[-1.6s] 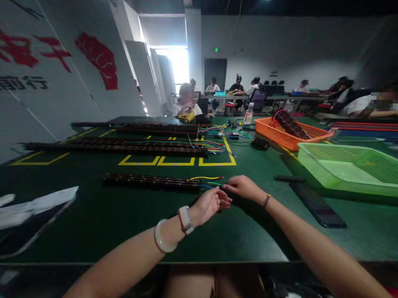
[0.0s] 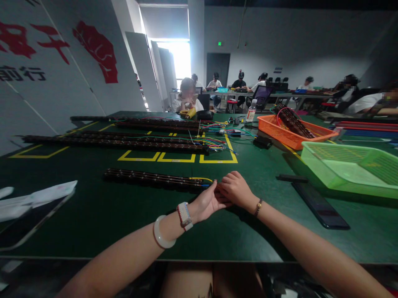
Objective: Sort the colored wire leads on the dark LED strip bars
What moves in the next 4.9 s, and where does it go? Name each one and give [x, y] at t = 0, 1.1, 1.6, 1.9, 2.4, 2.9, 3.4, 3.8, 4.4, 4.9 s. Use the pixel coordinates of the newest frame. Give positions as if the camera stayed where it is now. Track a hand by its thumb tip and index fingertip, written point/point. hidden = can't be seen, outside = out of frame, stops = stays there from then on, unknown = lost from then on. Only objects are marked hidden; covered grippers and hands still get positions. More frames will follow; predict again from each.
short dark LED strip bar with wire leads: [155, 179] [157, 175] [156, 172] [155, 173] [150, 170] [152, 168] [152, 169] [151, 166] [150, 168] [153, 165]
left hand: [218, 180]/[226, 187] [214, 180]/[223, 184] [215, 178]/[225, 184] [216, 179]/[224, 186] [213, 174]/[223, 180] [213, 175]/[223, 180] [213, 175]/[222, 181] [213, 175]/[220, 181] stops
right hand: [219, 187]/[222, 190] [223, 194]/[223, 196] [227, 185]/[228, 188] [227, 176]/[228, 178] [223, 173]/[223, 174] [228, 183]/[231, 184] [230, 178]/[236, 184] [227, 166]/[232, 171] [225, 175]/[232, 182] [223, 180]/[232, 194]

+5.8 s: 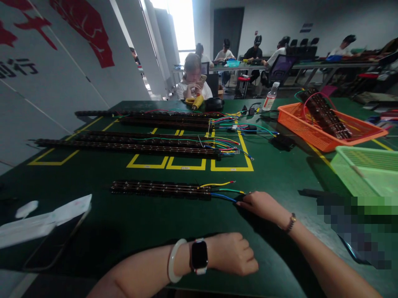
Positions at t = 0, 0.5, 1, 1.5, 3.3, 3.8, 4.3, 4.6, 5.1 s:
short dark LED strip bar with wire leads: [162, 190] [160, 191] [158, 191] [164, 178] [182, 156] [181, 152] [180, 149] [181, 147] [177, 148]
long dark LED strip bar with wire leads: [148, 137] [148, 137] [148, 137] [148, 137] [148, 137] [148, 137] [151, 131] [152, 128] [153, 113]
left hand: [252, 264]/[247, 267] [249, 260]/[246, 263] [251, 246]/[244, 249] [248, 236]/[240, 241] [161, 151]/[152, 151] unknown
right hand: [239, 203]/[246, 208] [217, 202]/[215, 183] [203, 199]/[206, 187] [207, 179]/[209, 171] [207, 159]/[209, 145] [218, 138]/[220, 138] [218, 139]/[219, 138] [218, 137]/[221, 138] [214, 109]/[218, 109]

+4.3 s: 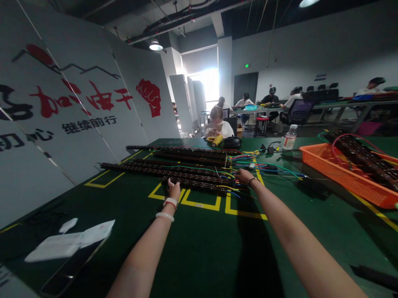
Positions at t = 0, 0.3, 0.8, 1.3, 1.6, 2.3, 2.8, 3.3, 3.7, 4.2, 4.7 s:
long dark LED strip bar with wire leads: [175, 166] [176, 164] [179, 154] [172, 161] [168, 166] [163, 184] [156, 209] [151, 224] [150, 223] [154, 217] [155, 214]
right hand: [235, 176]/[237, 176] [235, 175]/[239, 175] [230, 150]/[234, 149] [213, 159]/[220, 158] [205, 176]/[211, 175] [242, 220]/[242, 218] [240, 244]/[240, 241] [247, 257]/[248, 263] [251, 261]/[248, 264] [249, 263]/[251, 266] [253, 266]/[253, 269]

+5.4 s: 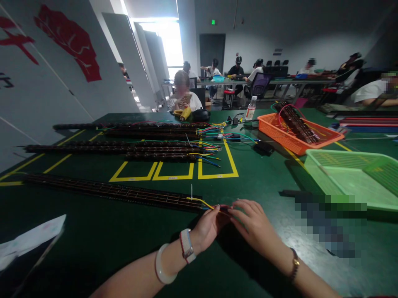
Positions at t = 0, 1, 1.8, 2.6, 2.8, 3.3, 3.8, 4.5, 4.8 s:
right hand: [235, 219]/[228, 212] [238, 227]/[233, 222] [237, 226]/[234, 228] [233, 188]/[232, 189] [231, 189]/[231, 189] [235, 196]/[239, 201] [233, 215]/[241, 222] [233, 199]/[239, 205] [232, 205]/[240, 213]

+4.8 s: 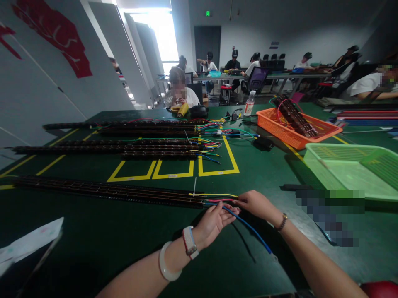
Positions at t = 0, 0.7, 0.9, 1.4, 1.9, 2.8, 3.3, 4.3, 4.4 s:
left hand: [222, 200]/[231, 207] [222, 200]/[231, 207] [223, 200]/[233, 207] [231, 210]/[237, 222] [232, 209]/[237, 222] [231, 209]/[237, 221] [228, 205]/[243, 221] [223, 201]/[228, 202] [224, 201]/[231, 203]
right hand: [234, 201]/[242, 209] [247, 227]/[253, 241] [247, 225]/[258, 241] [248, 218]/[256, 232] [252, 219]/[262, 232] [222, 201]/[220, 202] [222, 206]/[227, 207] [231, 221]/[220, 209] [234, 224]/[225, 215]

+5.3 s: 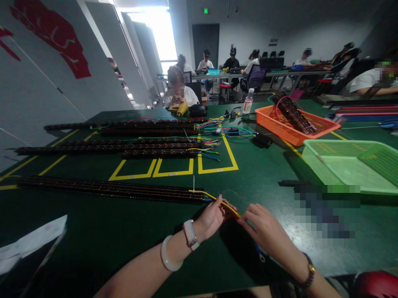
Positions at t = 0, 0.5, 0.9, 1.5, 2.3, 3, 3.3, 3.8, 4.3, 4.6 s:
left hand: [222, 195]/[227, 203] [217, 194]/[220, 202] [213, 192]/[217, 199] [211, 191]/[218, 196] [212, 192]/[220, 200] [212, 192]/[219, 201] [213, 192]/[219, 200] [218, 193]/[230, 202] [229, 202]/[236, 220] [229, 203]/[236, 221]
right hand: [241, 220]/[244, 225] [238, 185]/[240, 188] [229, 183]/[230, 184] [230, 227]/[236, 212] [228, 194]/[234, 196] [227, 198]/[237, 204] [230, 219]/[238, 230] [234, 207]/[243, 217] [233, 210]/[243, 219] [233, 210]/[246, 220]

